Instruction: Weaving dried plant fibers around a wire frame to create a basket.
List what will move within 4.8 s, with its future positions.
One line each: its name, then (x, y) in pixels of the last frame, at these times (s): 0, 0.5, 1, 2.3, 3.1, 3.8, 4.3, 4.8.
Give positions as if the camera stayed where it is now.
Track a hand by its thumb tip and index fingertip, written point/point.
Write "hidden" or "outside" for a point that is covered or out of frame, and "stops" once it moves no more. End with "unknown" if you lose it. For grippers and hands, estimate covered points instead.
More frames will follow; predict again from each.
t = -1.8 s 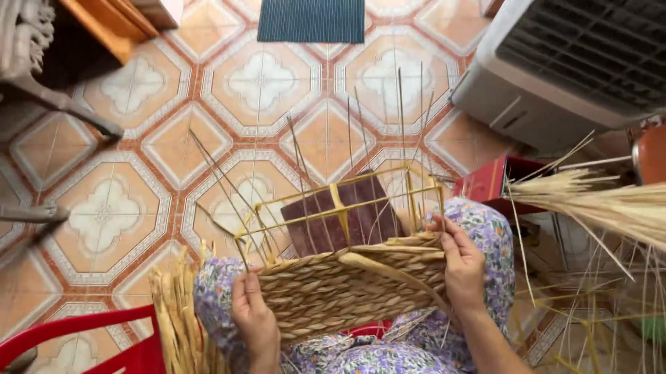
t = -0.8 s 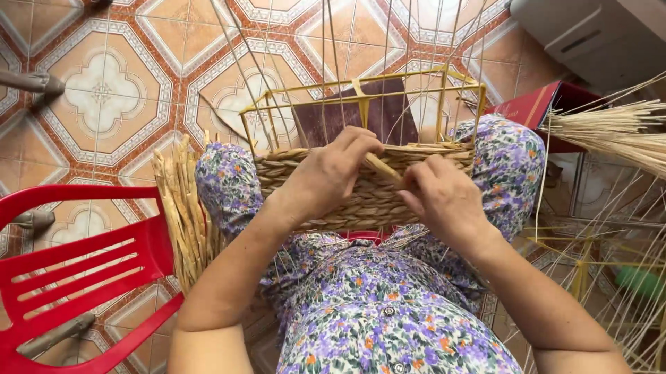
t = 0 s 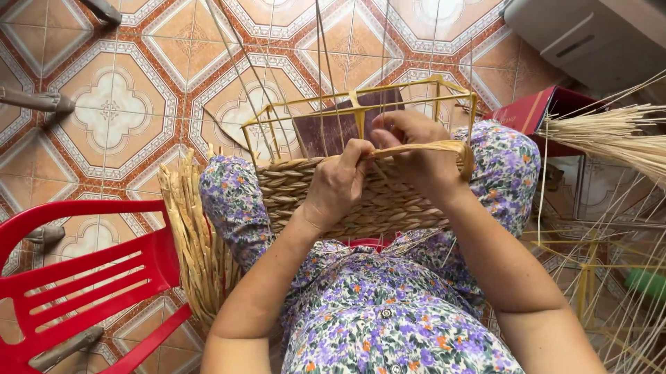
dried flat fiber strand: (432, 148) (441, 152) (449, 153) (447, 184) (410, 177) stops
dried flat fiber strand: hidden hidden hidden hidden hidden (155, 204) (406, 203) (463, 184)
left hand: (367, 156)/(364, 151) (379, 146)/(377, 148) (378, 139)/(385, 138) (404, 143)/(411, 136) (154, 223)/(152, 219) (162, 223)/(160, 223) (373, 224)/(378, 222) (360, 153)/(367, 142)
right hand: (379, 136)/(382, 121) (464, 163)/(444, 146) (448, 165)/(460, 151) (426, 152)/(430, 141) (483, 134)/(480, 131) (480, 136)/(477, 133) (425, 205)/(410, 188) unknown

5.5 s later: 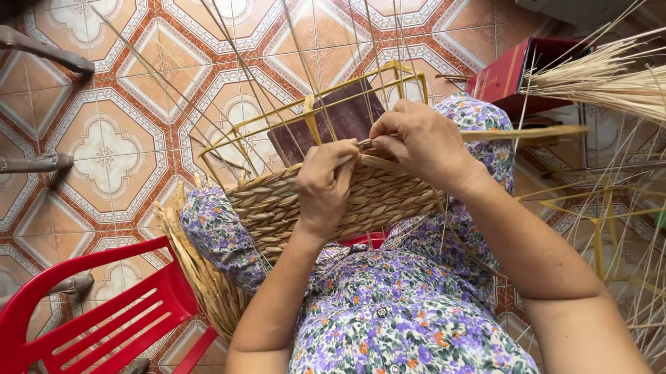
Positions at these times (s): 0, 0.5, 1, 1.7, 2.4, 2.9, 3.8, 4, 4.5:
dried flat fiber strand: (445, 213) (455, 206) (466, 199) (518, 70) (434, 80) (408, 133) hidden hidden (411, 144)
dried flat fiber strand: (510, 133) (501, 135) (549, 135) (461, 160) (425, 164) (448, 194) (397, 148) (409, 141) (477, 118)
left hand: (357, 153)/(355, 150) (355, 149)/(350, 145) (378, 152)/(378, 142) (370, 146)/(365, 144) (362, 136)/(364, 135) (375, 134)/(382, 134) (381, 137)/(390, 136) (388, 149)/(396, 143) (384, 134)/(376, 135)
right hand: (375, 142)/(377, 137) (364, 148)/(372, 144) (423, 137)/(420, 125) (533, 61)/(524, 41) (431, 98)/(417, 103) (421, 129)/(426, 118) (405, 163)/(408, 142) (408, 149)/(404, 131) (433, 195)/(424, 169)

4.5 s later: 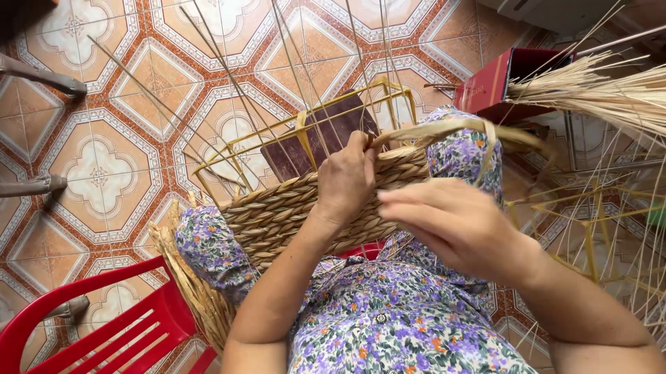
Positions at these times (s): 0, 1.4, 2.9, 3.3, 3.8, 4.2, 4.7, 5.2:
dried flat fiber strand: (401, 154) (520, 67) (407, 99) (489, 106) (408, 178) (399, 189) (437, 120) (412, 134)
dried flat fiber strand: (463, 127) (583, 177) (553, 166) (450, 152) (459, 170) (515, 192) (463, 170) (442, 158)
left hand: (373, 145)/(366, 146) (381, 145)/(388, 142) (388, 148)/(390, 141) (391, 148)/(393, 141) (391, 136)/(388, 137) (387, 140)/(384, 134) (394, 131)/(388, 128) (377, 125)/(381, 122)
right hand: (421, 206)/(411, 182) (398, 148)/(395, 132) (401, 126)/(397, 115) (459, 88)/(458, 86) (522, 95)/(514, 101) (400, 128)/(397, 121) (452, 105)/(453, 70) (429, 136)/(433, 127)

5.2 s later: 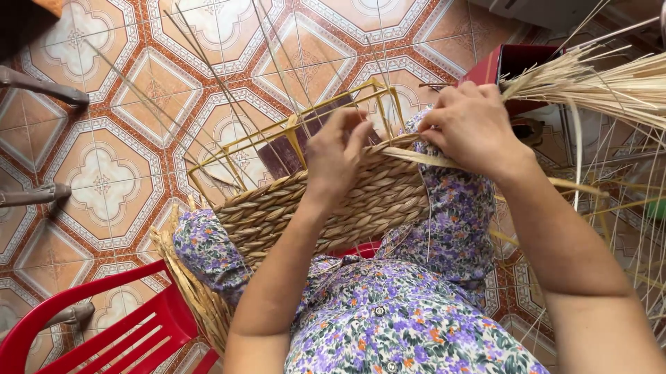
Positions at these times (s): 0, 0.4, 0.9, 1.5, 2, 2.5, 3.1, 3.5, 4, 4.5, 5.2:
dried flat fiber strand: (408, 138) (459, 113) (440, 147) (421, 180) (516, 126) (506, 153) (448, 157) (457, 160) (469, 158) (473, 158) (532, 139)
dried flat fiber strand: (437, 161) (428, 149) (484, 56) (479, 73) (476, 64) (374, 76) (360, 92) (428, 98) (495, 97) (498, 97) (357, 59)
left hand: (371, 130)/(375, 128) (394, 143)/(395, 123) (390, 139)/(385, 134) (403, 160)/(395, 157) (400, 154)/(391, 153) (403, 141)/(394, 141) (400, 136)/(406, 132) (359, 124)/(364, 118) (411, 147)/(414, 133) (401, 146)/(403, 130) (417, 131)/(415, 130)
right hand: (423, 140)/(427, 131) (433, 153)/(436, 146) (399, 129)/(411, 127) (428, 165)/(435, 177) (424, 153)/(415, 141) (411, 120)/(407, 110) (437, 110)/(423, 103) (482, 94)/(470, 96) (566, 44)/(577, 21) (576, 43)/(572, 42) (430, 162)/(432, 147)

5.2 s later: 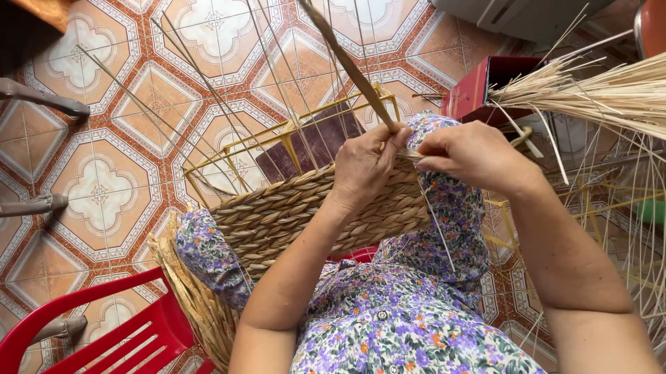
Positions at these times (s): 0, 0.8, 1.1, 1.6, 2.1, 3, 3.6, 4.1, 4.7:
dried flat fiber strand: (518, 138) (443, 89) (441, 100) (437, 97) (437, 97) (437, 100) (408, 124) (383, 143) (304, 160)
dried flat fiber strand: (349, 64) (333, 71) (334, 81) (329, 99) (329, 118) (330, 97) (359, 46) (474, 64) (479, 63)
left hand: (408, 132)/(406, 132) (406, 143)/(406, 133) (405, 144)/(403, 136) (404, 143)/(405, 137) (403, 143)/(403, 137) (384, 142)/(384, 126) (387, 119)/(380, 119) (367, 166)/(369, 156) (351, 168)/(340, 129)
right hand: (421, 162)/(423, 148) (407, 141)/(414, 133) (414, 154)/(408, 144) (421, 154)/(423, 151) (430, 144)/(423, 136) (409, 140)/(393, 119) (411, 151)/(407, 118) (413, 153)/(409, 122) (406, 153)/(408, 128)

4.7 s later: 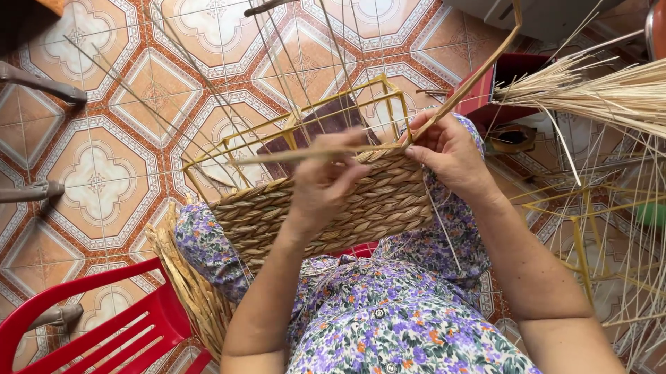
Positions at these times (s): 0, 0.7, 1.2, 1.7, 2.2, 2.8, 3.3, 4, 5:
dried flat fiber strand: (307, 154) (323, 192) (343, 217) (376, 202) (375, 190) (369, 200) stops
dried flat fiber strand: (489, 60) (443, 98) (339, 94) (345, 126) (295, 140) (334, 163) (325, 169) (327, 170) (335, 173)
bundle of thin pale reeds: (588, 91) (588, 91) (588, 91) (588, 91) (588, 91) (588, 91) (588, 91) outside (647, 78)
left hand: (355, 164)/(346, 123) (375, 158)/(374, 149) (377, 131)/(381, 120) (331, 130)/(356, 128) (248, 216)/(91, 159) (288, 192)/(286, 179) (270, 213)/(267, 201) (273, 213)/(271, 203) (275, 215)/(274, 207)
right hand: (410, 150)/(413, 125) (425, 135)/(414, 115) (394, 130)/(390, 120) (384, 126)/(381, 121) (384, 131)/(382, 127) (477, 198)/(468, 190) (525, 130)/(518, 126) (620, 0)/(597, 18) (543, 117)/(532, 123)

